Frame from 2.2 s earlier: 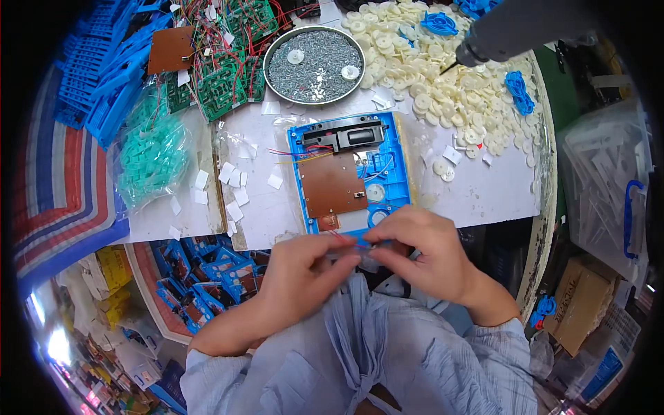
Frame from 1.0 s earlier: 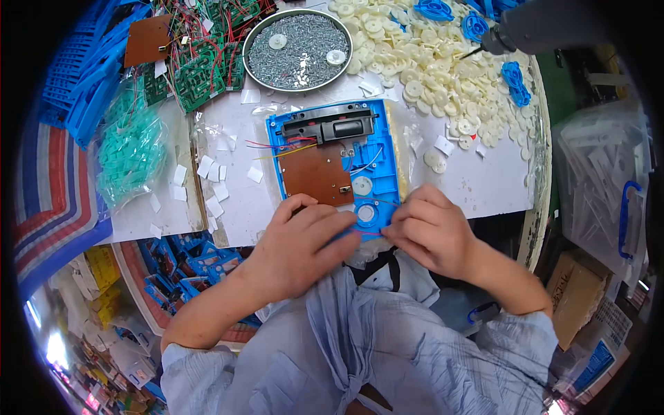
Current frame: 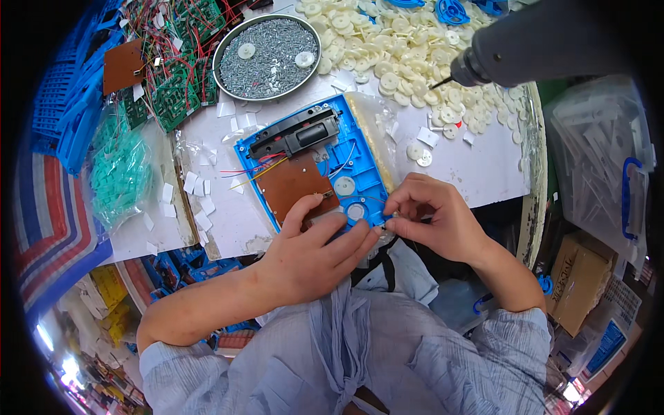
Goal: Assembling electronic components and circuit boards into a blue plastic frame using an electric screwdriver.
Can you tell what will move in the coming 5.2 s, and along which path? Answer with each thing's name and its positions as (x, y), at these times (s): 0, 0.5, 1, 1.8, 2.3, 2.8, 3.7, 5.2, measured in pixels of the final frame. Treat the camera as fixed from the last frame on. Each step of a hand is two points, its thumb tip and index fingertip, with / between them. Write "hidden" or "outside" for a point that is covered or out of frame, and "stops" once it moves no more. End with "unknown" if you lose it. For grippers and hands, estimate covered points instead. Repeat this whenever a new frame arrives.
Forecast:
blue frame with brown circuit board: (314, 172) (314, 172) (321, 181) (161, 314) (197, 330) hidden hidden hidden
small blue plastic knob: hidden hidden hidden hidden outside (525, 27) (341, 207) (331, 187)
left hand: (345, 254)/(371, 234) (353, 248)/(374, 231) (288, 233)/(270, 248) (140, 302)/(136, 285) (178, 310)/(176, 312) (313, 254)/(319, 240) (326, 245)/(322, 220) (317, 252)/(331, 209)
right hand: (392, 228)/(391, 214) (388, 219)/(398, 198) (381, 169)/(401, 173) (489, 14)/(490, 1) outside (527, 39)/(525, 26) (372, 192)/(380, 193) (352, 182)/(361, 173)

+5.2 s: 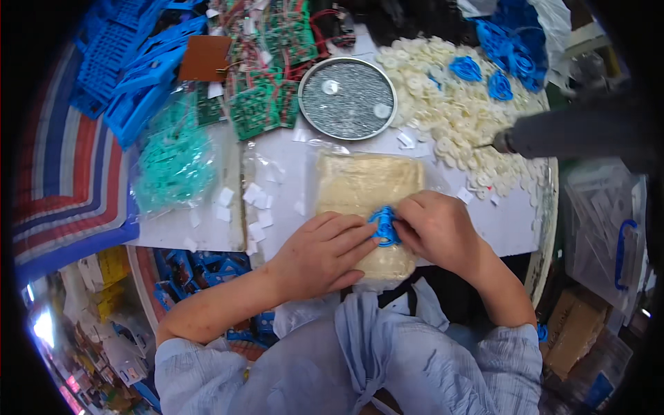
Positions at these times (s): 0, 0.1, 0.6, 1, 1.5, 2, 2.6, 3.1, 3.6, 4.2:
blue plastic frame with keypad holes: (140, 78) (140, 78) (140, 78) (122, 83) (93, 135) (335, 259) (383, 281) hidden hidden hidden
left hand: (357, 279)/(379, 244) (335, 268)/(359, 230) (105, 110)/(115, 124) (111, 96)/(109, 117) (92, 166)/(92, 147) (250, 197)/(268, 178) (302, 193)/(317, 172) unknown
right hand: (400, 224)/(410, 219) (404, 225)/(406, 216) (407, 226)/(405, 213) (405, 226)/(402, 213) (438, 243)/(437, 231) (576, 201)/(580, 191) unknown

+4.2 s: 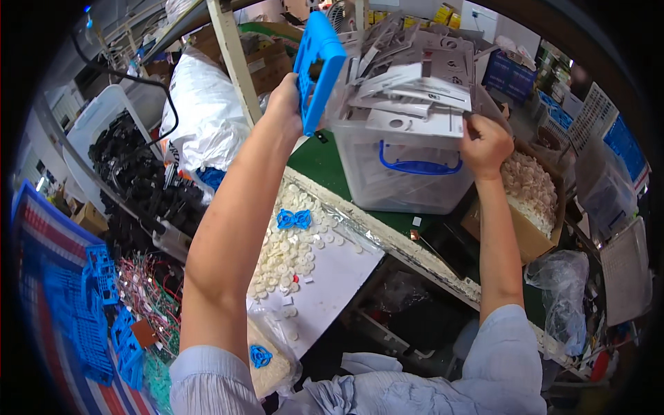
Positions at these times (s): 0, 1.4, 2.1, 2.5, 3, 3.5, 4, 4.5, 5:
blue plastic frame with keypad holes: (319, 73) (387, 100) (379, 104) (363, 94) (341, 82) (264, 79) (197, 154) (276, 178) (318, 212)
stack of white faceplates: (410, 95) (467, 118) (448, 106) (409, 83) (351, 59) (290, 42) (239, 67) (272, 93) (293, 171)
clear plastic bin with blue handle: (407, 154) (379, 151) (397, 150) (376, 139) stops
left hand: (299, 76)/(313, 85) (329, 79)/(346, 90) (345, 53)/(368, 55) (325, 38)/(356, 39) (313, 18)/(342, 19) (274, 43)/(295, 42) (222, 92)/(242, 85) (250, 135)/(266, 138) (309, 182)/(303, 175)
right hand: (460, 118)/(469, 127) (480, 65)/(470, 62) (506, 60)/(467, 40) unknown

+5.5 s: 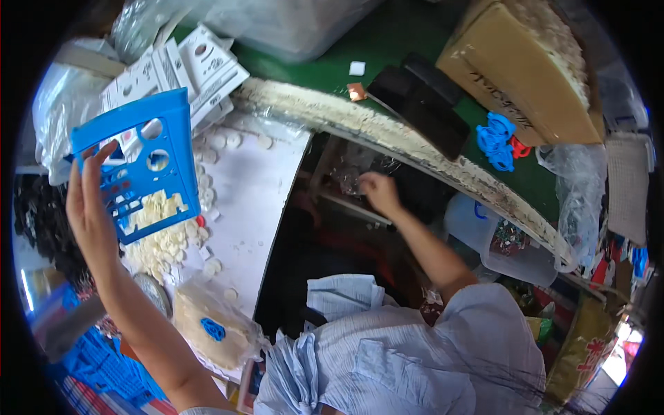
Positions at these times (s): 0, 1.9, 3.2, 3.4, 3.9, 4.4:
blue plastic frame with keypad holes: (140, 166) (217, 345) (199, 347) (199, 346) (202, 345) (204, 348)
white printed faceplate: (358, 161) (248, 355) (208, 362) (205, 366) stops
left hand: (86, 168)/(97, 148) (177, 362)/(191, 334) (201, 372)/(184, 359) (200, 372)/(183, 361) (205, 370)/(187, 358) (207, 374)/(187, 364)
right hand: (359, 186)/(356, 183) (212, 367)/(202, 347) (223, 359)/(192, 325) (224, 364)/(191, 330) (222, 366)/(190, 339) (224, 368)/(193, 343)

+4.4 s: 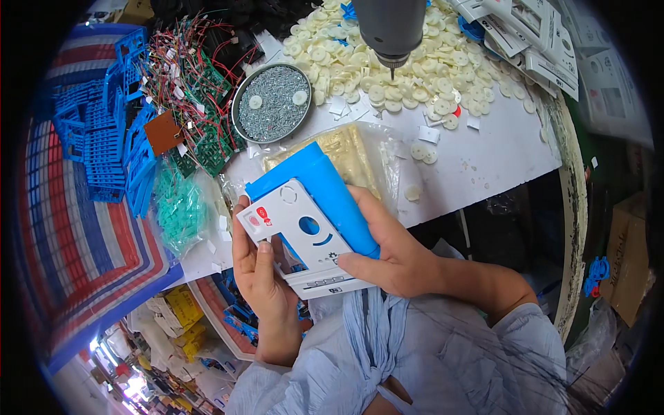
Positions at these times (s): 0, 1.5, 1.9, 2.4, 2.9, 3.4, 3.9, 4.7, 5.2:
blue plastic frame with keypad holes: (313, 211) (313, 209) (305, 182) (307, 163) (309, 220) (326, 205) (319, 199) stops
white printed faceplate: (301, 241) (323, 228) (314, 195) (314, 176) (306, 203) (326, 190) (319, 183) (305, 170) (305, 170)
small white plastic gear: hidden hidden hidden hidden hidden hidden hidden (383, 126) (311, 177)
left hand: (269, 239)/(242, 204) (251, 226)/(263, 211) (235, 180)/(266, 182) (230, 194)/(262, 194) (270, 215)/(259, 173) (301, 192)/(267, 163) (335, 227)/(334, 194) (301, 194)/(304, 190) (303, 179)/(312, 192)
right hand: (342, 258)/(322, 195) (376, 247)/(357, 215) (376, 220)/(358, 188) (370, 213)/(358, 177) (369, 201)/(342, 151) (366, 193)/(358, 139) (360, 183)/(345, 142) (369, 135)/(361, 125) (324, 183)/(317, 164)

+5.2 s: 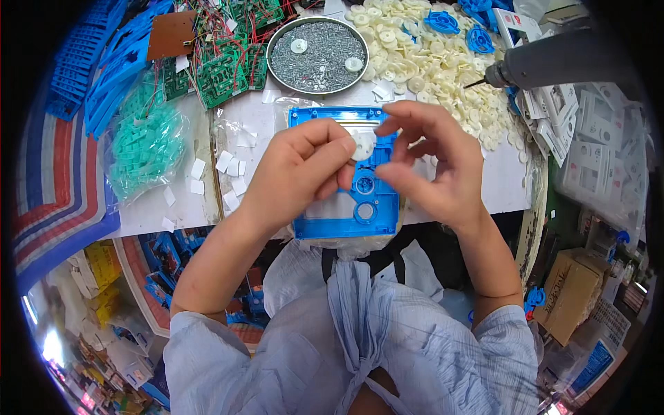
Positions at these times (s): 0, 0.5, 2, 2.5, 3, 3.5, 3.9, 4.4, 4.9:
small white plastic gear: (361, 146) (379, 185) (366, 186) (371, 185) (366, 184) stops
gray electric screwdriver: (560, 59) (560, 59) (560, 59) (560, 59) (525, 44) (537, 80) (528, 257) (526, 232) (490, 211)
small metal screw: hidden hidden hidden hidden hidden hidden (382, 223) (369, 198) (349, 182)
left hand: (355, 146)/(354, 162) (341, 214)/(352, 184) (341, 213)/(353, 195) (344, 207)/(364, 193) (327, 60)/(326, 53) (349, 76)/(337, 72) (373, 230)/(375, 223) (367, 231)/(366, 196) (359, 228)/(358, 200)
right hand: (382, 158)/(383, 136) (387, 182)/(401, 186) (396, 215)/(384, 186) (498, 164)/(492, 143) unknown

